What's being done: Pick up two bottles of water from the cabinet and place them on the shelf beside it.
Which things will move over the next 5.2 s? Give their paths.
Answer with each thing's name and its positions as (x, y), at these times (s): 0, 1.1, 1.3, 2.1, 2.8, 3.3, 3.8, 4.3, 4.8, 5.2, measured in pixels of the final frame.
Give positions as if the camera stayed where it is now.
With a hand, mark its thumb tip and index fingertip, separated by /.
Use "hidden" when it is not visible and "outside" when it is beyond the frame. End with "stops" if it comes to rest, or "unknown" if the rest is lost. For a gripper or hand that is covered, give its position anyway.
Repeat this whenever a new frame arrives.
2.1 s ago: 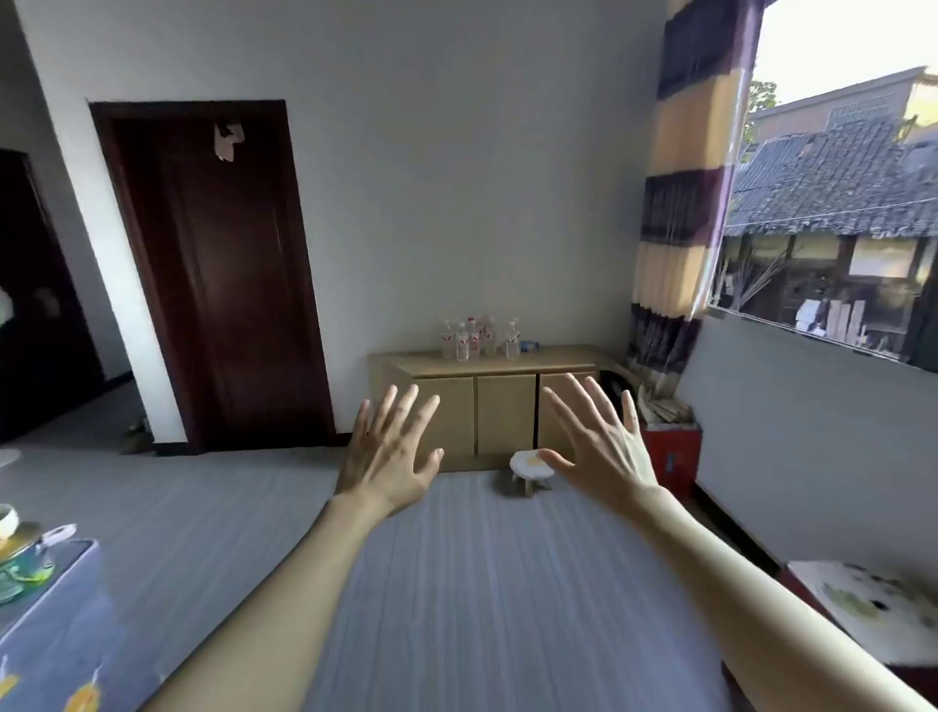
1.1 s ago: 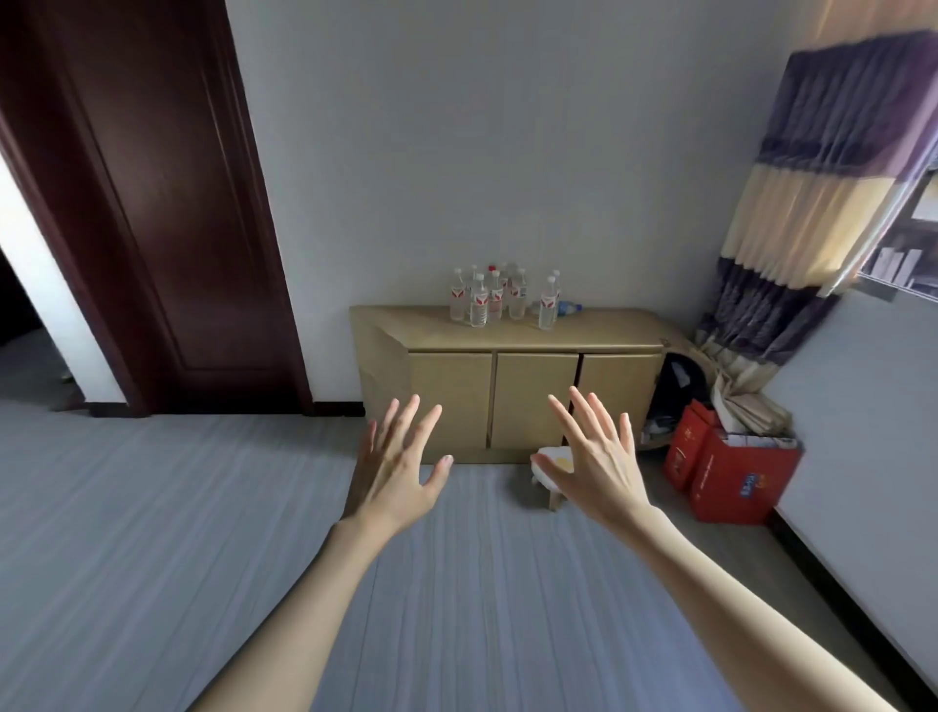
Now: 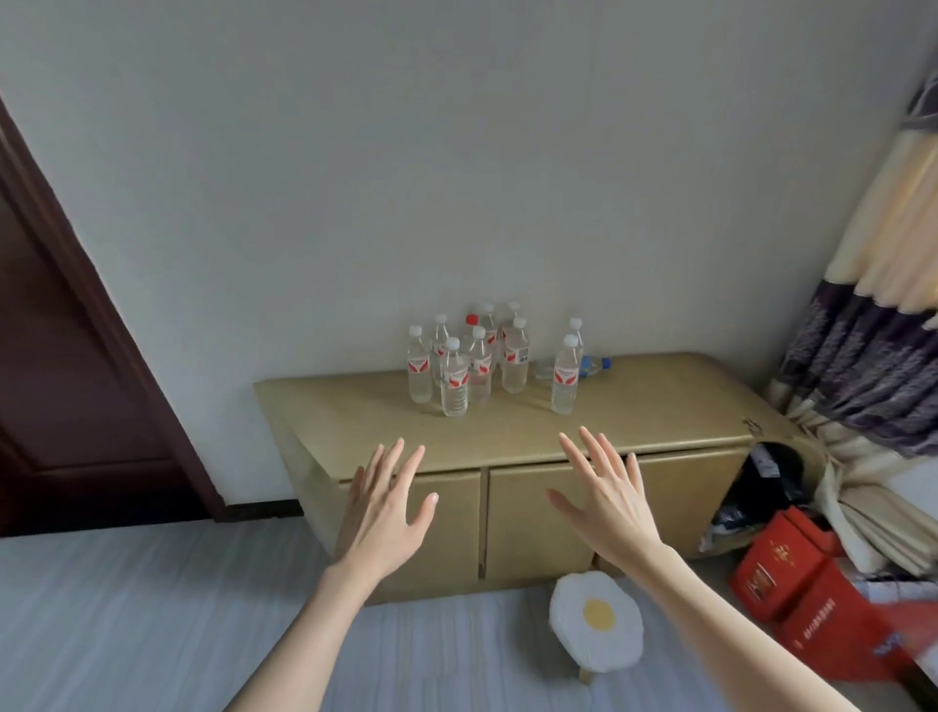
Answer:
white-capped water bottle with red and white label: (479, 366) (479, 366) (481, 368) (520, 370) (668, 504) outside hidden hidden hidden hidden
white-capped water bottle with red and white label: (566, 376) (566, 376) (564, 377) (581, 397) (783, 655) hidden hidden hidden hidden hidden
left hand: (431, 494)/(419, 442) (484, 338)/(486, 316) (483, 335)/(485, 320) (522, 330)/(529, 319) (725, 444)/(738, 441) outside unknown
right hand: (547, 485)/(563, 428) (560, 341)/(572, 322) (562, 345)/(569, 330) (585, 356)/(597, 358) (853, 585)/(852, 587) unknown

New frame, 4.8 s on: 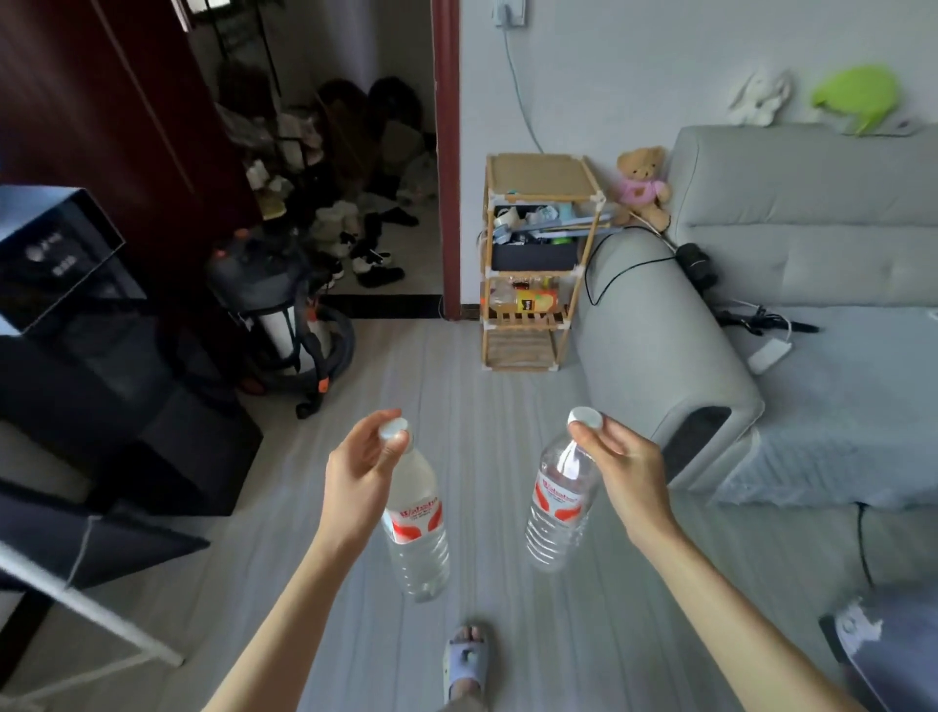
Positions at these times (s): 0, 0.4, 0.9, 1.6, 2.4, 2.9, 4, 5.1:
white-capped water bottle with red and white label: (413, 514) (464, 289) (509, 174) (510, 98) (531, 94) (529, 98) (526, 101) (522, 122)
white-capped water bottle with red and white label: (563, 493) (567, 297) (585, 185) (552, 102) (546, 107) (545, 106) (543, 111) (543, 130)
left hand: (408, 429)/(407, 413) (464, 239)/(463, 233) (509, 140)/(505, 137) (515, 73)/(514, 65) (530, 85)/(531, 76) (528, 89)/(527, 82) (526, 93)/(520, 89) (524, 138)/(518, 133)
right hand: (570, 423)/(571, 420) (578, 249)/(577, 246) (585, 151)/(586, 159) (557, 72)/(556, 80) (544, 86)/(550, 92) (546, 91)/(546, 86) (541, 96)/(546, 92) (537, 140)/(539, 136)

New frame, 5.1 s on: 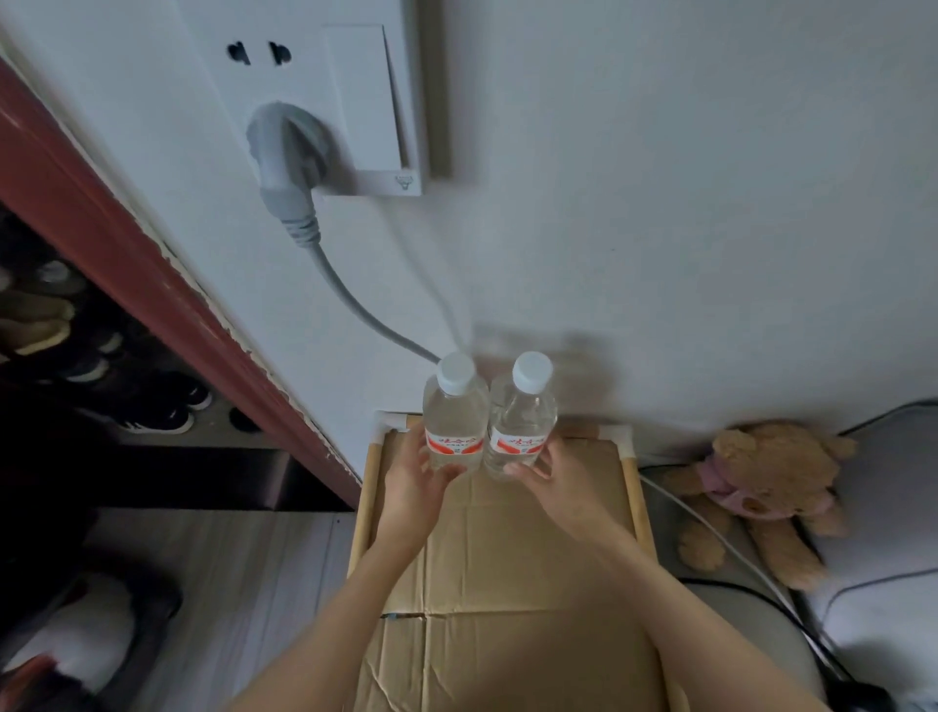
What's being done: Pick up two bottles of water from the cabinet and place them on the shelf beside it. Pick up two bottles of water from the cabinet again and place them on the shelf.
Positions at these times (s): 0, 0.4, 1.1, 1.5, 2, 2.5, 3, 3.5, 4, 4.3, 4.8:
left hand: (459, 466)/(444, 431) (460, 468)/(446, 426) (365, 631)/(330, 549) outside unknown
right hand: (502, 465)/(513, 425) (499, 468)/(511, 428) (489, 582)/(511, 498) outside unknown

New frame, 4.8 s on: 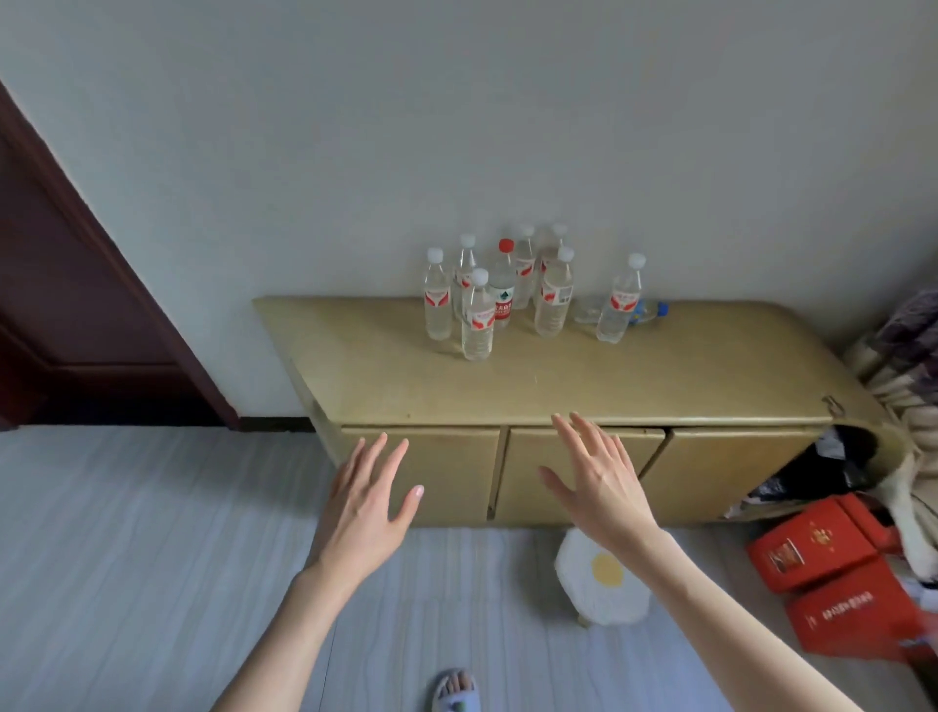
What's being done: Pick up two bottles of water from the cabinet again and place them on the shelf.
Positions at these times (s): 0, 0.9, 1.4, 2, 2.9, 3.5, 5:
white-capped water bottle with red and white label: (437, 295) (437, 295) (439, 294) (469, 323) outside hidden hidden
white-capped water bottle with red and white label: (478, 316) (478, 316) (476, 320) (514, 354) outside hidden hidden
left hand: (418, 487)/(401, 443) (432, 283)/(423, 259) (440, 266)/(436, 249) (477, 276)/(482, 266) outside unknown
right hand: (541, 464)/(558, 414) (481, 271)/(489, 247) (471, 282)/(476, 269) (515, 311)/(535, 314) unknown

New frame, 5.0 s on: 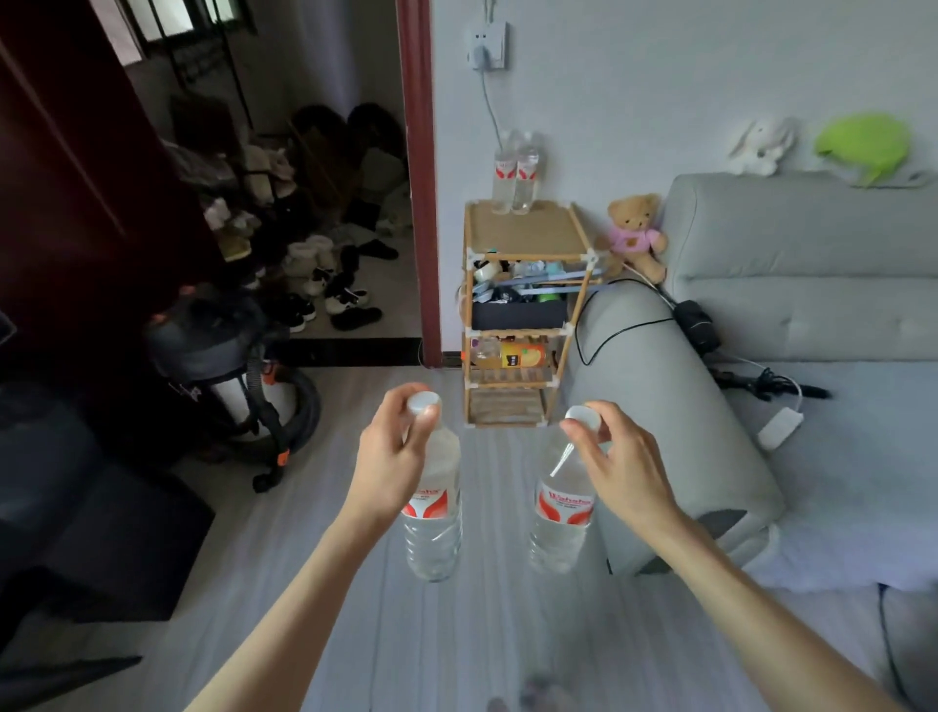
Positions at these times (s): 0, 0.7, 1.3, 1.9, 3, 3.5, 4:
white-capped water bottle with red and white label: (429, 492) (521, 207) (512, 134) (525, 123) (524, 120) stops
white-capped water bottle with red and white label: (564, 495) (575, 245) (555, 157) (558, 149) stops
left hand: (434, 400)/(434, 390) (503, 202)/(500, 201) (511, 137)/(507, 134) stops
right hand: (564, 421)/(577, 410) (570, 213)/(577, 217) (560, 127)/(566, 133) (556, 135)/(560, 138) (550, 138)/(554, 136) stops

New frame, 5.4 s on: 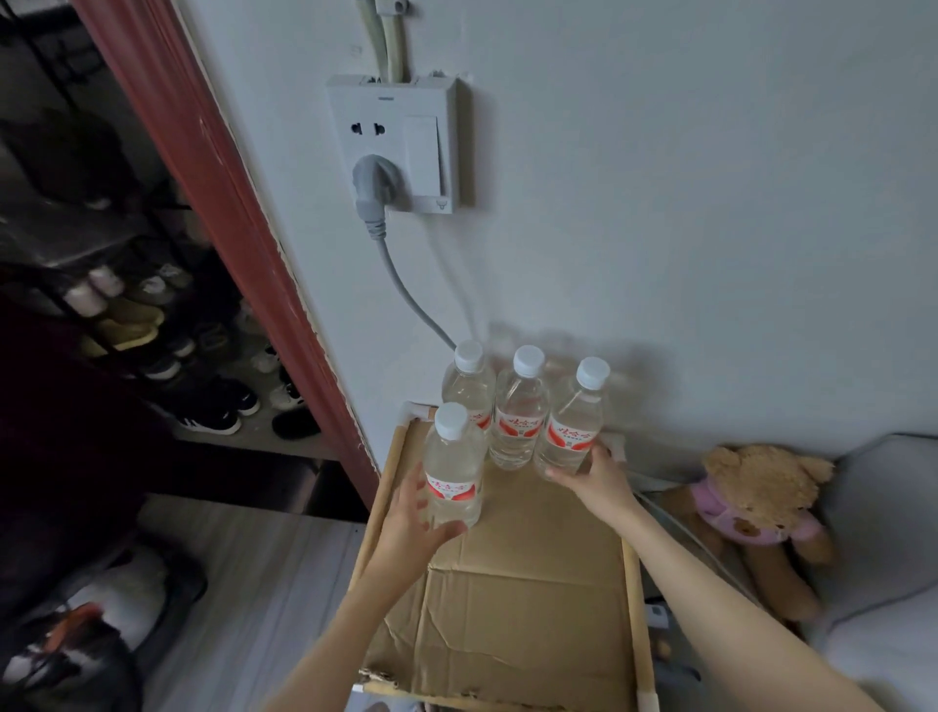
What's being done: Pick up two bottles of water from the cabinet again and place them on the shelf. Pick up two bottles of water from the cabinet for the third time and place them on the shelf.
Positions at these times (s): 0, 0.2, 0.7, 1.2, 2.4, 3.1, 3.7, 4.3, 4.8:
white-capped water bottle with red and white label: (453, 470) (458, 464) (459, 443) (459, 443) (459, 480) hidden hidden hidden hidden
white-capped water bottle with red and white label: (575, 423) (573, 420) (572, 412) (572, 410) (576, 455) hidden hidden hidden hidden
left hand: (471, 526)/(429, 448) (465, 515)/(445, 468) (462, 496)/(451, 454) (461, 497)/(453, 457) outside unknown
right hand: (533, 463)/(564, 430) (543, 465)/(570, 435) (546, 458)/(568, 431) (545, 455)/(570, 427) outside/(395, 618) unknown

